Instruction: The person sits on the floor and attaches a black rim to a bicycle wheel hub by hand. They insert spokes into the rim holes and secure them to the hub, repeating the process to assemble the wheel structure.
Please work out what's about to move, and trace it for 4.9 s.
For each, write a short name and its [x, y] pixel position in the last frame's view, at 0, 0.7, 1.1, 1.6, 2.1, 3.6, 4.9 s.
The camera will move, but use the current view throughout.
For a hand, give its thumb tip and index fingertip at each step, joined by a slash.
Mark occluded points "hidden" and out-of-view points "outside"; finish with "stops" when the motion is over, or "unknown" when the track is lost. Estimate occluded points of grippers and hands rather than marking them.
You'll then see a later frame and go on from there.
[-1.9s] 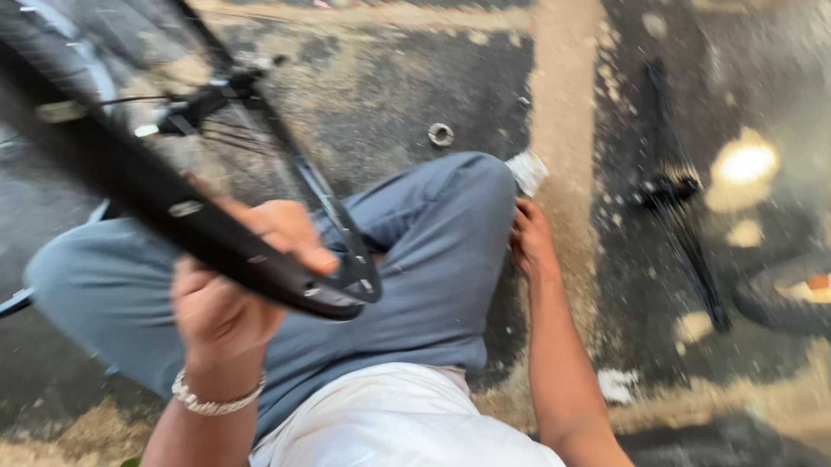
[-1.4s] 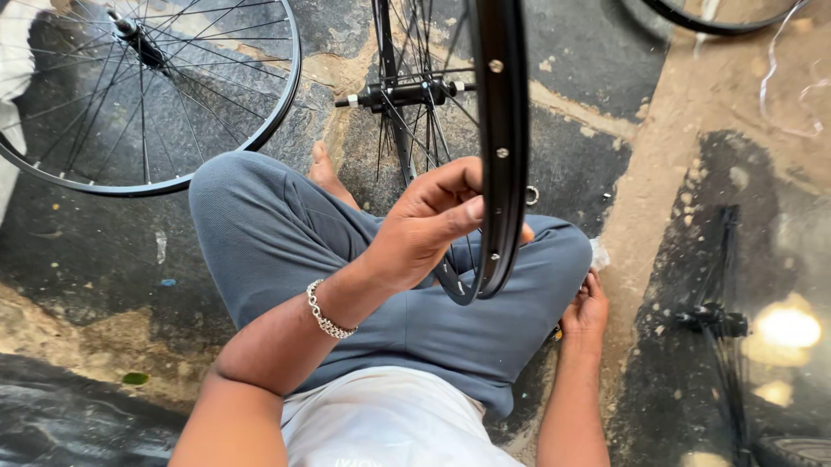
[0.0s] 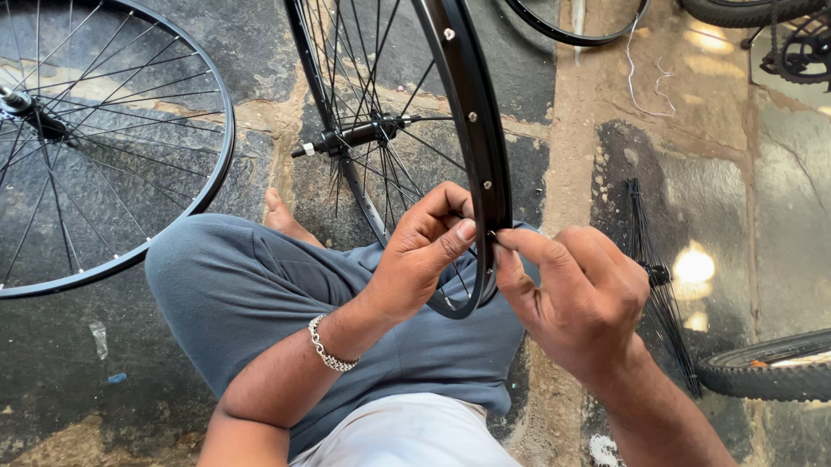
partly laced black bicycle wheel: [383, 134] [398, 125] [411, 120] [413, 119] [404, 117] [421, 116] [410, 127]
left hand: [470, 224]/[475, 221] [507, 220]/[515, 214] [531, 217]/[541, 215] [542, 204]/[548, 230] [523, 203]/[536, 205] [543, 198]/[553, 201] [532, 180]/[531, 195]
right hand: [500, 244]/[513, 234] [539, 234]/[543, 223] [561, 233]/[561, 221] [567, 227]/[570, 219] [552, 225]/[561, 219] [562, 213]/[587, 219] [552, 200]/[571, 205]

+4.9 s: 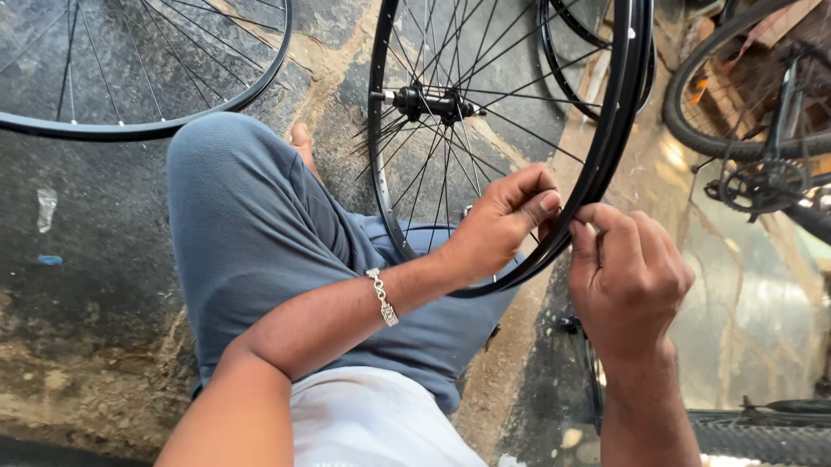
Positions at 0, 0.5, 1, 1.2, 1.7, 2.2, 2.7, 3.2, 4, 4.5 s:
partly laced black bicycle wheel: [474, 114] [471, 104] [468, 102] [462, 99] [465, 79] [463, 107] [472, 116] [468, 126] [473, 124] [478, 133]
left hand: [560, 197]/[552, 210] [553, 201]/[559, 208] [535, 191]/[545, 201] [517, 182]/[527, 191] [489, 164]/[503, 171] [512, 180]/[522, 217] [519, 203]/[524, 221] [510, 216]/[520, 179] [496, 238]/[490, 222] [484, 256]/[488, 255]
right hand: [574, 218]/[589, 225] [562, 224]/[576, 210] [550, 210]/[566, 210] [534, 209]/[548, 199] [524, 189]/[537, 181] [500, 283]/[510, 265] [409, 390]/[395, 384] [445, 357]/[432, 349] [644, 254]/[640, 244] [553, 293]/[553, 282]

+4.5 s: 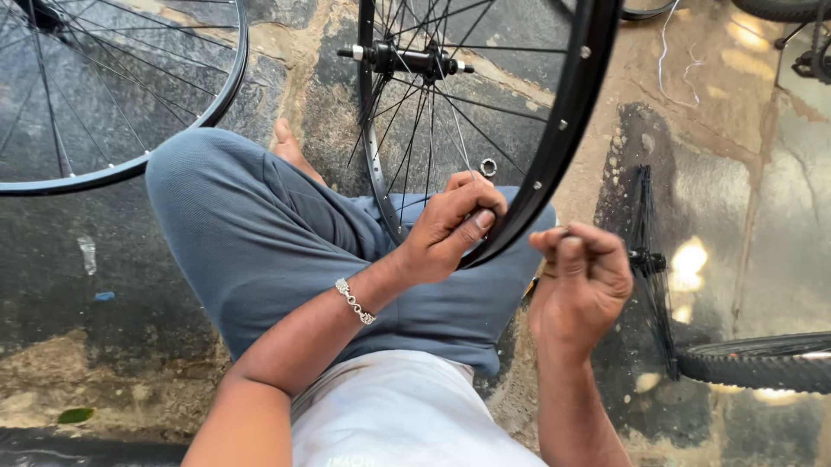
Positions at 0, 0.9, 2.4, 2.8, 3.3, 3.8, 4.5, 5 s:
partly laced black bicycle wheel: [454, 80] [417, 72] [437, 60] [437, 65] [429, 61] [434, 59] [449, 43] [460, 41]
left hand: [489, 217]/[495, 215] [482, 169]/[499, 174] [531, 153]/[553, 147] [539, 144]/[554, 157] [536, 143]/[554, 152] [537, 140]/[551, 153] [546, 154]/[559, 136] [599, 152]/[605, 147]
right hand: [576, 243]/[575, 231] [503, 197]/[520, 189] [538, 190]/[541, 174] [542, 178]/[553, 170] [546, 170]/[564, 167] [553, 171]/[565, 169] [587, 166]/[662, 113] [632, 148]/[704, 136]

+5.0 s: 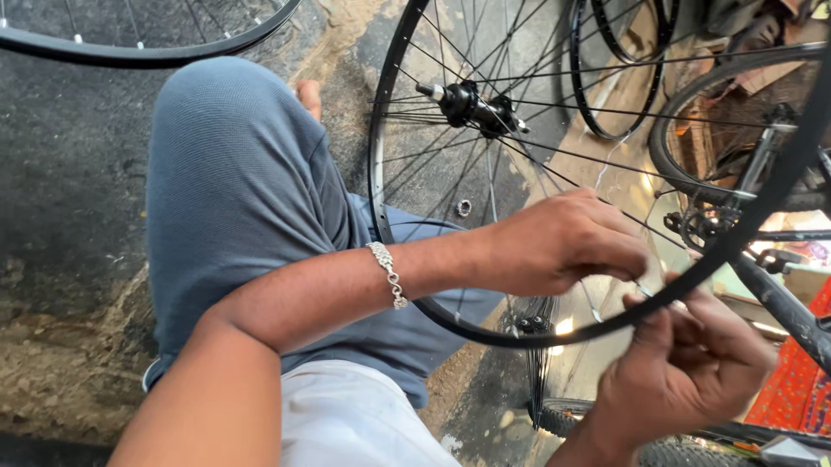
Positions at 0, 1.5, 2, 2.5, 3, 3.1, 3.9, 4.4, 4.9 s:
partly laced black bicycle wheel: [545, 130] [553, 114] [556, 115] [554, 110] [557, 109] [557, 106] [551, 112] [540, 118] [545, 112]
left hand: [621, 276]/[629, 276] [656, 281]/[672, 262] [656, 279]/[659, 266] [660, 276]/[666, 259] [653, 282]/[662, 266] [652, 279]/[658, 263] [641, 275]/[655, 251] [613, 264]/[624, 247] [645, 167]/[649, 165]
right hand: [654, 289]/[705, 303] [662, 310]/[688, 313] [654, 307]/[688, 310] [657, 303]/[687, 307] [651, 307]/[685, 308] [649, 301]/[685, 307] [646, 290]/[671, 295] [585, 300]/[607, 275] [630, 230]/[610, 196]

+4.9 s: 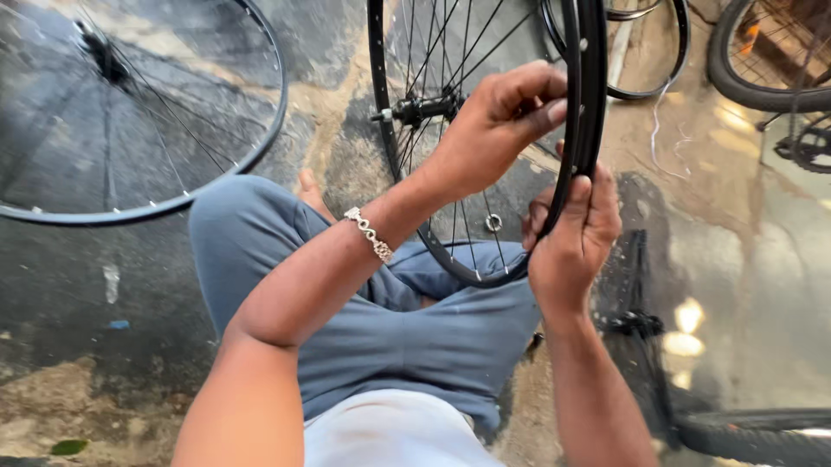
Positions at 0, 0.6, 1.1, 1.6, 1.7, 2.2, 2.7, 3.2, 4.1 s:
left hand: [580, 115]/[585, 111] [553, 142]/[553, 139] [545, 151]/[557, 156] [558, 157]/[562, 140] [569, 155]/[573, 142] [587, 137]/[594, 131] [588, 148]/[595, 134] [565, 150]/[564, 149] [551, 153]/[551, 144]
right hand: [594, 181]/[569, 155] [565, 201]/[539, 176] [558, 212]/[534, 189] [587, 212]/[558, 186] [600, 212]/[570, 186] [630, 207]/[597, 184] [612, 204]/[579, 183] [576, 208]/[546, 189] [565, 207]/[535, 187]

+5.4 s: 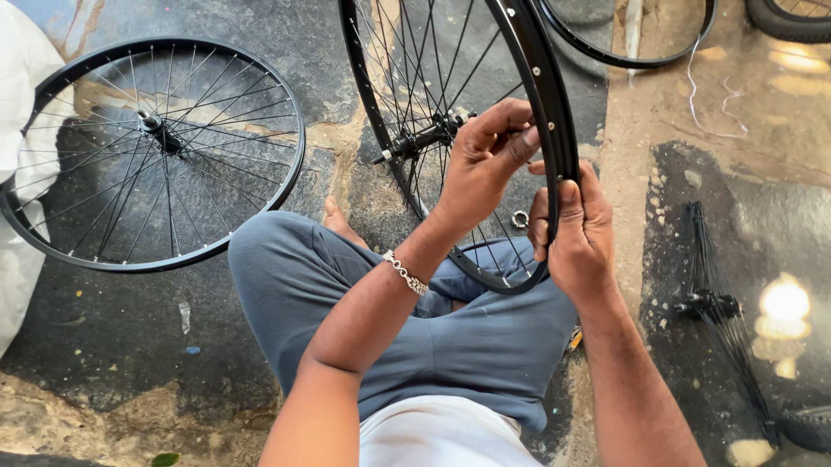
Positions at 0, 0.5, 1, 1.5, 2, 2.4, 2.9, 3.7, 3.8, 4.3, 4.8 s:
partly laced black bicycle wheel: [444, 134] [453, 137] [470, 129] [488, 122] [466, 123] [453, 125] [456, 127] [451, 124] [455, 123] [462, 123] [471, 120]
left hand: [541, 134]/[548, 127] [549, 133]/[552, 121] [589, 114]/[596, 117] [443, 214]/[432, 207] [471, 202]/[486, 226] [403, 160]/[403, 156] [401, 151]/[402, 152] [410, 173]/[408, 169] [407, 176]/[408, 169] [419, 167]/[424, 163] [426, 173]/[413, 164]
right hand: [569, 181]/[536, 173] [578, 185]/[546, 174] [608, 173]/[572, 167] [534, 245]/[563, 231] [499, 257]/[498, 249] [477, 257]/[479, 251] [476, 256]/[480, 251] [484, 253]/[487, 244] [486, 253]/[489, 244] [484, 252]/[488, 244] [490, 248]/[495, 239]

